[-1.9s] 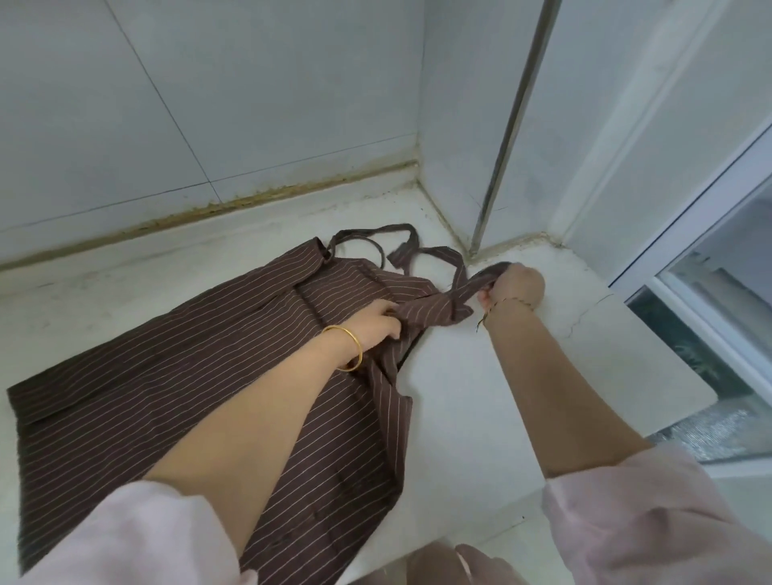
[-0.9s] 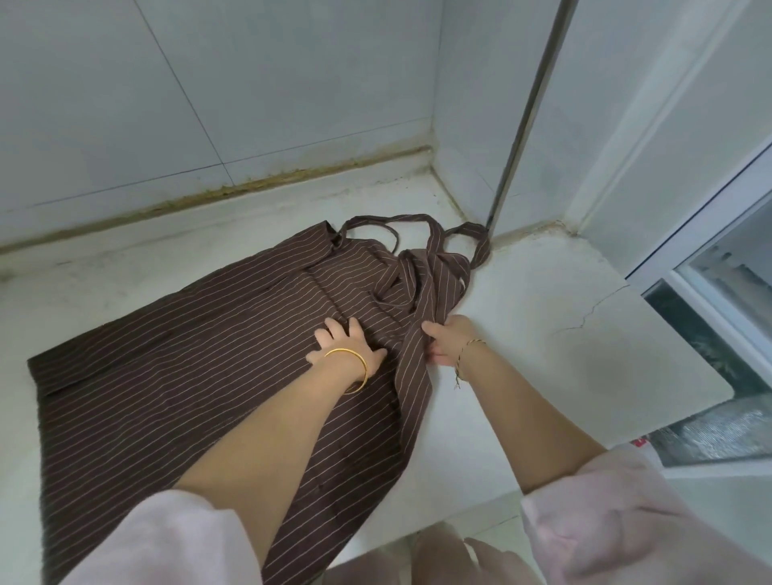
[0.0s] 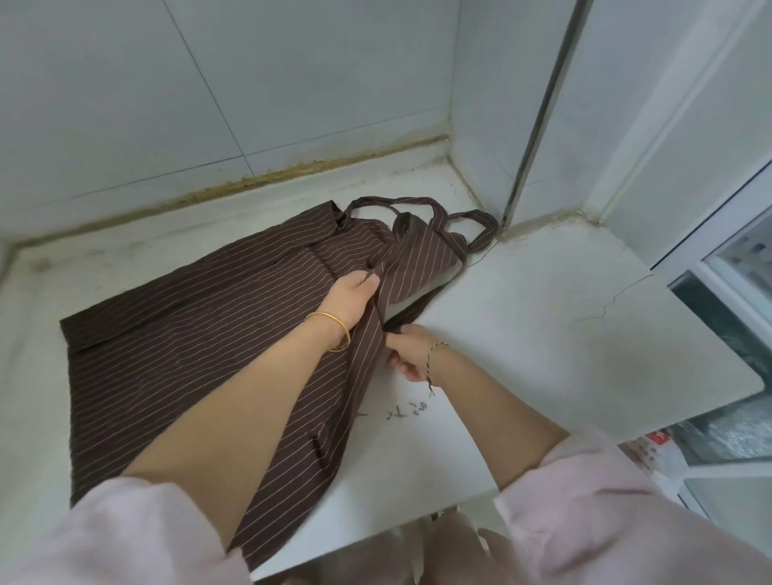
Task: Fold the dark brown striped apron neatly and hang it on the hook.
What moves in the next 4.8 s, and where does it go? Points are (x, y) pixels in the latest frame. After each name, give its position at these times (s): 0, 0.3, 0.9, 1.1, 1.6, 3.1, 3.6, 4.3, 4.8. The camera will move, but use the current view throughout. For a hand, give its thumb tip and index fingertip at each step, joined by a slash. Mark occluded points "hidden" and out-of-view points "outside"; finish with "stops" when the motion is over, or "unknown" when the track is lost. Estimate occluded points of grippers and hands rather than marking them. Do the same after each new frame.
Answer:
dark brown striped apron: (259, 338) (244, 324) (273, 345) (262, 343) (261, 365) (321, 385) (320, 367) (302, 347) (303, 357)
left hand: (375, 276)/(375, 295) (359, 259)/(371, 278) (383, 372)/(384, 362) (337, 343)/(339, 341) (357, 420)/(340, 424) (228, 376)/(235, 365) (236, 313)/(246, 299) (240, 290)/(234, 286) (202, 397)/(206, 371)
right hand: (385, 340)/(386, 339) (385, 303)/(377, 310) (452, 244)/(447, 243) (399, 287)/(397, 279) (372, 366)/(355, 355) (378, 323)/(383, 313) (345, 298)/(355, 264) (338, 237)/(340, 242) (352, 298)/(352, 295)

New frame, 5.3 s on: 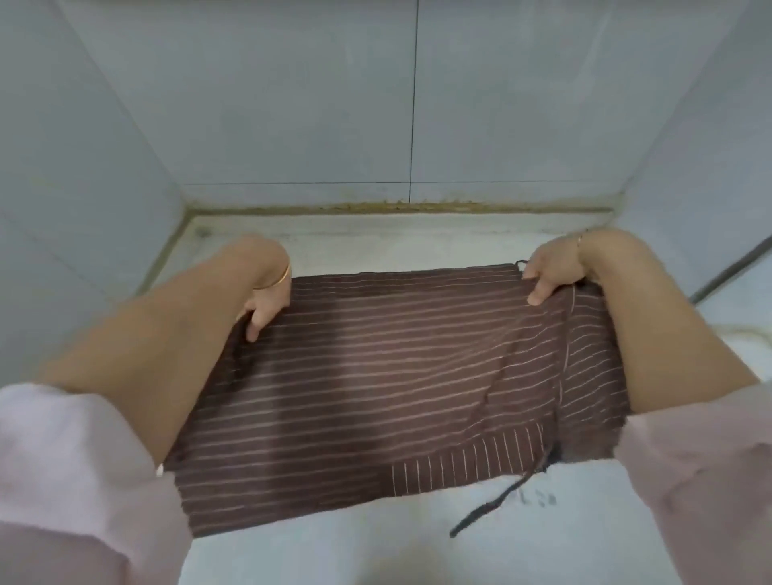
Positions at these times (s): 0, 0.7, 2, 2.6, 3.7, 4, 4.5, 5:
dark brown striped apron: (410, 380) (406, 357) (370, 331) (382, 326) (467, 358) (469, 355) (460, 369) (443, 361)
left hand: (276, 324)/(267, 319) (296, 279)/(292, 275) (449, 331)/(464, 291) (452, 332)/(465, 287) (681, 425)/(672, 414) (669, 372)/(671, 355) (595, 404)/(588, 367) (566, 352)/(571, 346)
right hand: (528, 300)/(528, 288) (483, 268)/(489, 268) (527, 342)/(541, 306) (631, 284)/(634, 296) (677, 365)/(666, 362) (703, 384)/(651, 410) (704, 442)/(709, 455) (617, 361)/(639, 303)

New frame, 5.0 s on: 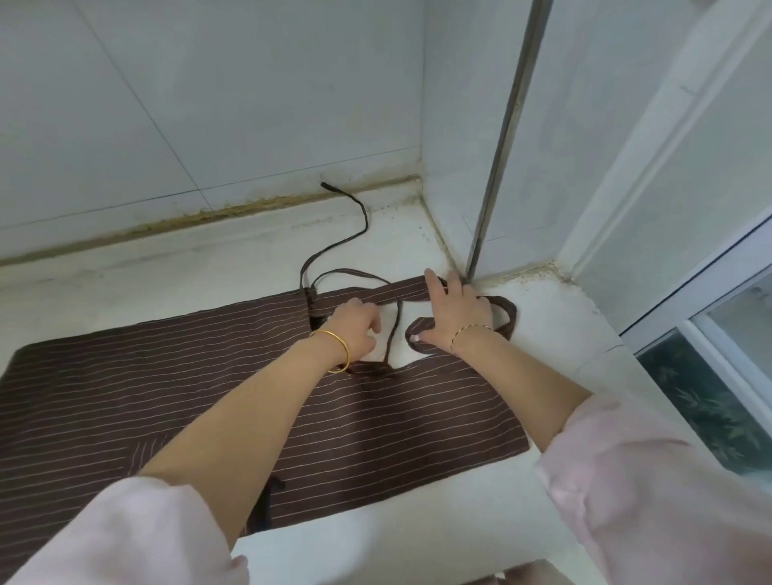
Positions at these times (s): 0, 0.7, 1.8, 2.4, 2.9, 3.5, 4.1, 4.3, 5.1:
dark brown striped apron: (235, 380) (241, 363) (229, 402) (243, 436) (241, 447) (241, 441) (244, 419) (238, 439) (238, 426)
left hand: (368, 335)/(377, 327) (355, 288)/(356, 279) (395, 432)/(392, 389) (327, 416)/(334, 408) (320, 416)/(313, 385) (264, 412)/(265, 400) (200, 481)/(228, 472) (255, 416)/(249, 409) (265, 351)/(270, 323)
right hand: (420, 331)/(430, 270) (447, 286)/(443, 269) (452, 337)/(442, 322) (440, 382)/(445, 373) (426, 373)/(419, 354) (419, 392)/(412, 374) (423, 398)/(407, 387) (384, 415)/(376, 377) (358, 341)/(358, 328)

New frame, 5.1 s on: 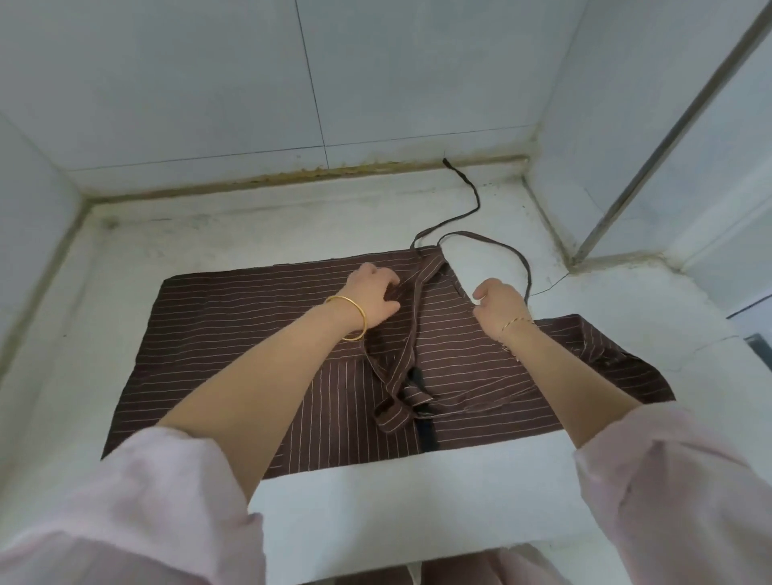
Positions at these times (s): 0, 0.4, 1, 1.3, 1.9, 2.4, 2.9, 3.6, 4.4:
dark brown striped apron: (362, 368) (370, 364) (376, 341) (366, 365) (352, 353) (346, 380) (348, 346) (369, 330) (386, 328)
left hand: (398, 300)/(397, 276) (419, 250)/(421, 244) (417, 241)/(422, 232) (434, 332)/(437, 329) (342, 476)/(351, 399) (231, 434)/(243, 414) (251, 318)/(259, 317) (388, 280)/(390, 257) (402, 273)/(397, 279)
right hand: (482, 303)/(478, 291) (517, 262)/(530, 243) (498, 222)/(487, 191) (460, 323)/(452, 314) (412, 431)/(376, 386) (445, 401)/(407, 398) (419, 301)/(409, 286) (475, 318)/(481, 303) (520, 275)/(524, 271)

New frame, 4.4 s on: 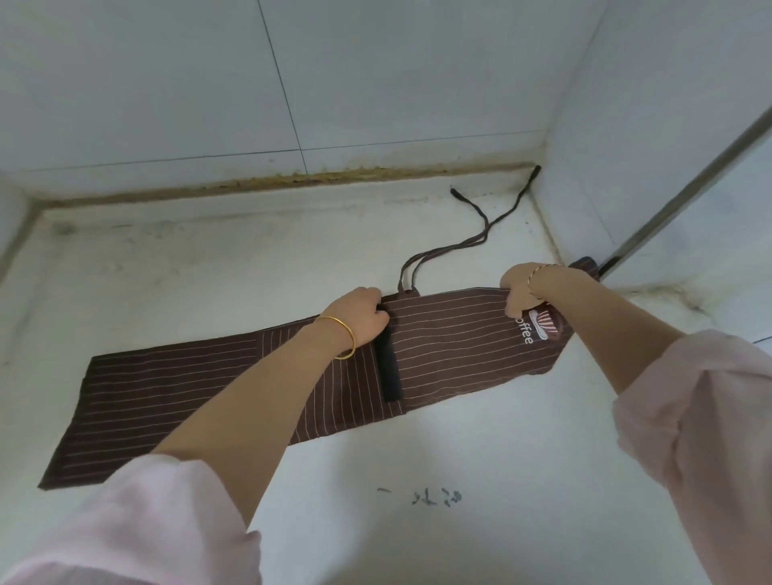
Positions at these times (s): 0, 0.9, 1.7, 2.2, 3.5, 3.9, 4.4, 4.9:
dark brown striped apron: (362, 368) (340, 372) (340, 364) (325, 245) (342, 338) (331, 355) (377, 361) (352, 348)
left hand: (381, 306)/(376, 312) (305, 350)/(291, 335) (289, 350)/(285, 318) (223, 270)/(239, 256) (435, 362)/(437, 324) (442, 385)/(436, 310) (364, 321)/(366, 295) (123, 415)/(89, 398)
right hand: (514, 313)/(519, 306) (405, 307)/(390, 292) (396, 311)/(401, 300) (468, 280)/(450, 273) (516, 455)/(539, 457) (515, 345)/(512, 338) (423, 355)/(411, 326) (308, 392)/(318, 350)

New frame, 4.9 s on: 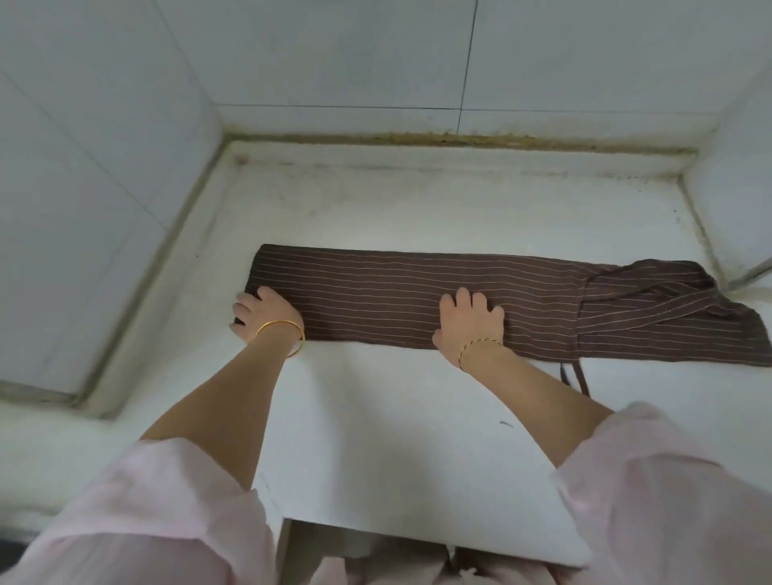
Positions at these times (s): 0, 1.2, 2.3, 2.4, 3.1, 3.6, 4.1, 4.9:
dark brown striped apron: (482, 296) (520, 311) (474, 345) (469, 337) (464, 322) (512, 281) (489, 306) (498, 289)
left hand: (281, 313)/(256, 295) (465, 308)/(447, 272) (473, 254)/(470, 251) (471, 248)/(470, 243) (473, 212)/(460, 206) (468, 298)/(478, 322) (434, 290)/(456, 319) (471, 314)/(471, 327)
right hand: (436, 327)/(448, 293) (580, 308)/(579, 319) (501, 299)/(500, 283) (501, 298)/(501, 282) (515, 281)/(511, 273) (564, 219)/(553, 208) (522, 237)/(529, 232) (534, 208)/(544, 205)

